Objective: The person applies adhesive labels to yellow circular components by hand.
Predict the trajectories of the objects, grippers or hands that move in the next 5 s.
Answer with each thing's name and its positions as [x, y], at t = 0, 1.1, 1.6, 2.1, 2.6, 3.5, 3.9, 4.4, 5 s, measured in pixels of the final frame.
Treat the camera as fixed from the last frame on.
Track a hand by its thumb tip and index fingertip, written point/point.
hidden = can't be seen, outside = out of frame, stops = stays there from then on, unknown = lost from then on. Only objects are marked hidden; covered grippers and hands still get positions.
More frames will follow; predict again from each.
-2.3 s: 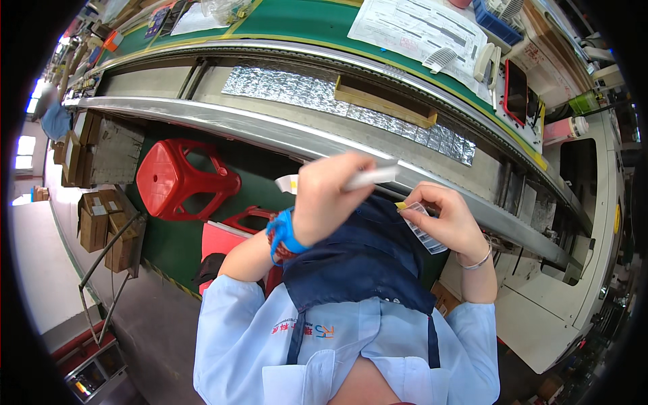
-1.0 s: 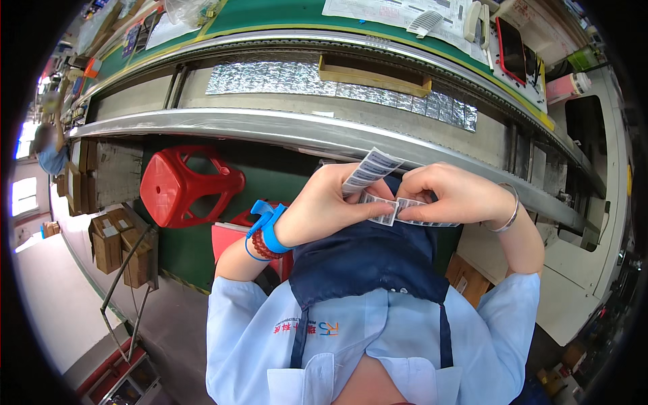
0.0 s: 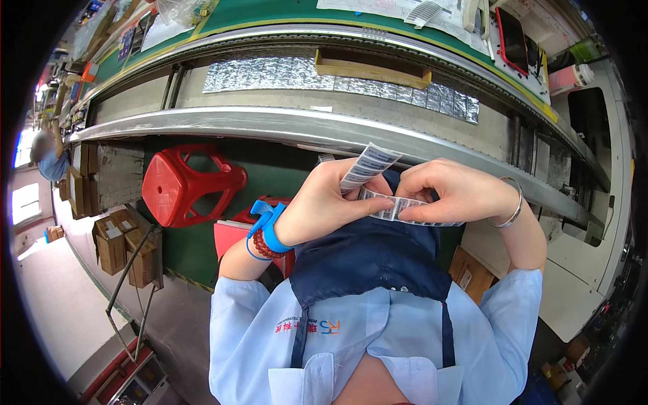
barcode label strip: [417, 213] [406, 203] [350, 196] [327, 176] [328, 164] [324, 161] [349, 151] [373, 114] [409, 106]
barcode label strip: [367, 168] [321, 186] [284, 188] [237, 163] [234, 151] [244, 151] [295, 150] [348, 159] [370, 163]
left hand: [385, 208]/[383, 198] [357, 199]/[354, 194] [321, 189]/[324, 179] [248, 153]/[257, 155] [261, 140]/[265, 155] [280, 139]/[274, 137] [343, 159]/[333, 152] [384, 176]/[382, 165] [396, 184]/[394, 174]
right hand: [408, 220]/[410, 215] [407, 209]/[403, 208] [384, 217]/[389, 215] [386, 205]/[394, 203] [382, 197]/[391, 192] [375, 194]/[382, 187] [375, 152]/[349, 146] [380, 106]/[358, 54] [412, 62]/[384, 23]

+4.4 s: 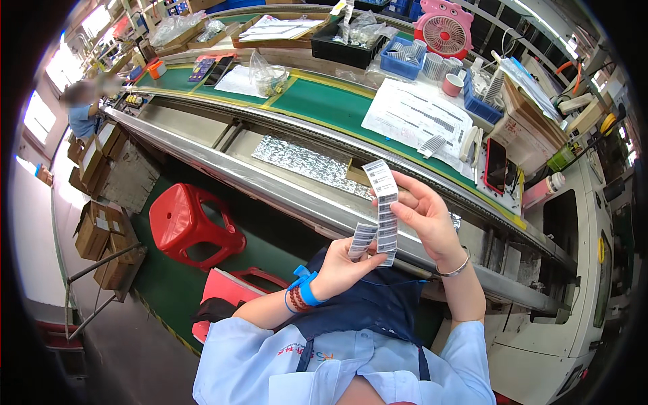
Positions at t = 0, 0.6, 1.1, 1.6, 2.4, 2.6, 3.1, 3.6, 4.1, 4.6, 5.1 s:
barcode label strip: [387, 213] [409, 211] [394, 209] [413, 224] [517, 206] [501, 206] [456, 217] [435, 241] [445, 241] [444, 251] [450, 257]
barcode label strip: [361, 241] [374, 249] [337, 186] [408, 183] [469, 128] [466, 130] [432, 136] [423, 176] [412, 167] [428, 179] [445, 179]
left hand: [383, 257]/[383, 250] [390, 266]/[389, 259] [325, 149]/[367, 147] [373, 173]/[393, 168] [405, 163]/[416, 172] [412, 190]/[425, 190] [337, 131]/[345, 130] [419, 178]/[430, 167] [419, 173]/[423, 160] [435, 188]/[441, 176] [452, 196]/[448, 171]
right hand: [394, 207]/[388, 173] [418, 184]/[408, 158] [397, 196]/[386, 172] [436, 165]/[432, 164] [551, 99]/[547, 91] [531, 91]/[528, 86] [512, 145]/[510, 143] [436, 188]/[433, 187] [447, 223]/[444, 206] [444, 227]/[433, 227] [443, 227]/[438, 221]

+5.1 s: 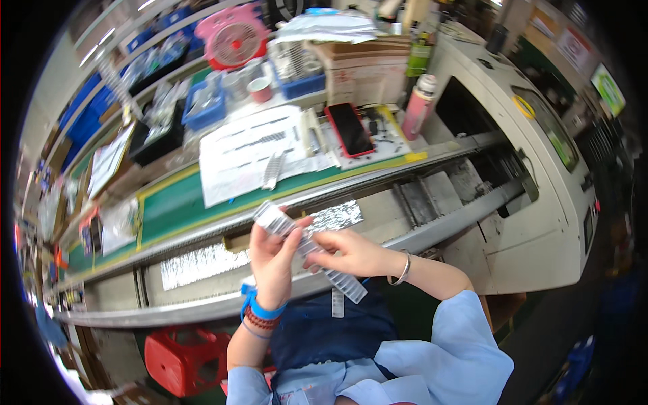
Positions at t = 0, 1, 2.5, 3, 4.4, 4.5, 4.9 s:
barcode label strip: [342, 280] [327, 281] [341, 313] [342, 297] hidden hidden hidden
barcode label strip: [278, 221] [254, 223] [315, 267] [317, 254] [329, 253] [330, 253] [337, 253]
yellow tape roll: [523, 106] [475, 99] [386, 254] [380, 262] [357, 290] stops
left hand: [296, 231]/[278, 207] [297, 241]/[223, 222] [325, 288]/[331, 279] [318, 275]/[331, 273] [345, 306]/[344, 299] [346, 306]/[345, 300] [352, 310]/[350, 302]
right hand: [314, 260]/[310, 253] [489, 112]/[482, 108] [422, 249]/[413, 253] [421, 235]/[400, 215] [371, 297]/[375, 299] [373, 297]/[379, 298] [380, 295]/[385, 300]

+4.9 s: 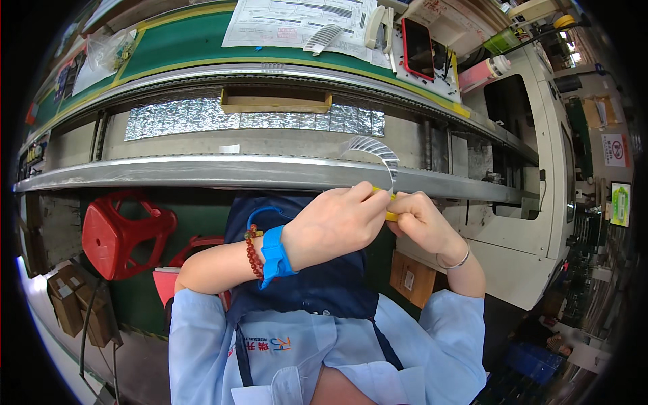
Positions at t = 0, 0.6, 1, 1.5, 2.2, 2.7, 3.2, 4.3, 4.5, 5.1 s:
barcode label strip: hidden [367, 203] [380, 215] [382, 216] [383, 217] [393, 222] [368, 206] [322, 200] [321, 178] [307, 219]
barcode label strip: [377, 150] [362, 153] [367, 151] [348, 139] [367, 145] [383, 160] [356, 144] [313, 145] [268, 145] [295, 174]
yellow tape roll: [389, 205] [404, 177] [406, 177] [414, 169] [429, 160] [439, 163] [570, 210] [570, 221] stops
small piece of yellow tape: hidden hidden hidden hidden [400, 188] [408, 188] [378, 167] [339, 229] [331, 211] [351, 148]
left hand: [364, 224]/[367, 214] [381, 203]/[387, 186] [380, 200]/[380, 189] [385, 199]/[389, 179] [384, 196]/[385, 191] [384, 195]/[383, 195] [367, 174]/[363, 169] [327, 182]/[331, 153] [291, 171]/[293, 143] [311, 205]/[301, 200]
right hand: [398, 219]/[398, 228] [398, 213]/[392, 196] [396, 212]/[390, 196] [399, 200]/[397, 179] [417, 189]/[415, 184] [439, 176]/[444, 177] [566, 207]/[570, 203] [353, 226]/[351, 220] [338, 218]/[335, 209] [342, 162]/[351, 156]

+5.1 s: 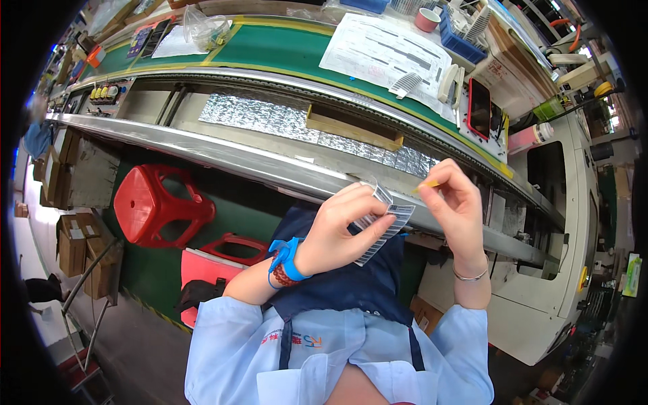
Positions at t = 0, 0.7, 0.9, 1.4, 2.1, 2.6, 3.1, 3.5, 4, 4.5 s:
barcode label strip: [383, 233] [376, 227] [373, 226] [373, 222] [376, 224] [377, 227] [376, 230] [374, 225] [388, 238] [378, 233]
barcode label strip: [382, 194] [381, 195] [379, 197] [380, 194] [383, 192] [384, 196] [386, 200] [382, 196] [354, 172] [368, 178]
small piece of yellow tape: [430, 184] [418, 194] [414, 200] [412, 207] [413, 213] [416, 216] [416, 225] [413, 213] [394, 211] hidden
left hand: [388, 223]/[382, 217] [391, 229]/[387, 223] [392, 232]/[389, 223] [394, 227]/[387, 219] [395, 226]/[398, 210] [396, 230]/[398, 218] [395, 233]/[395, 224] [395, 226]/[390, 219] [360, 193]/[377, 166] [370, 208]/[394, 180]
right hand: [421, 194]/[428, 191] [415, 202]/[422, 203] [412, 206]/[420, 205] [409, 214]/[421, 216] [406, 220]/[417, 221] [407, 225]/[419, 225] [405, 234]/[407, 213] [403, 231]/[407, 211] [391, 226]/[393, 218] [379, 226]/[378, 216]

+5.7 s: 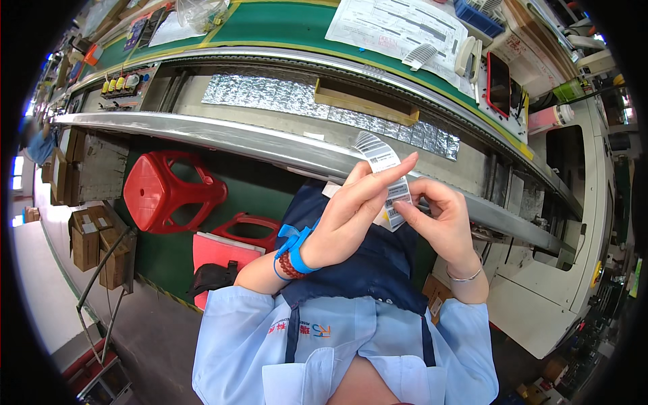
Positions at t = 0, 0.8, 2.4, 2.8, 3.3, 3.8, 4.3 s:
barcode label strip: [395, 216] [397, 213] [409, 200] [466, 143] outside hidden outside
barcode label strip: [381, 157] [381, 157] [396, 150] [473, 13] outside hidden hidden
left hand: [384, 193]/[409, 164] [386, 191]/[412, 162] [399, 178]/[398, 174] [412, 203]/[421, 164] [412, 71]/[416, 67] outside outside
right hand: [398, 209]/[397, 196] [398, 204]/[396, 194] [412, 193]/[414, 189] [527, 57]/[512, 35] unknown

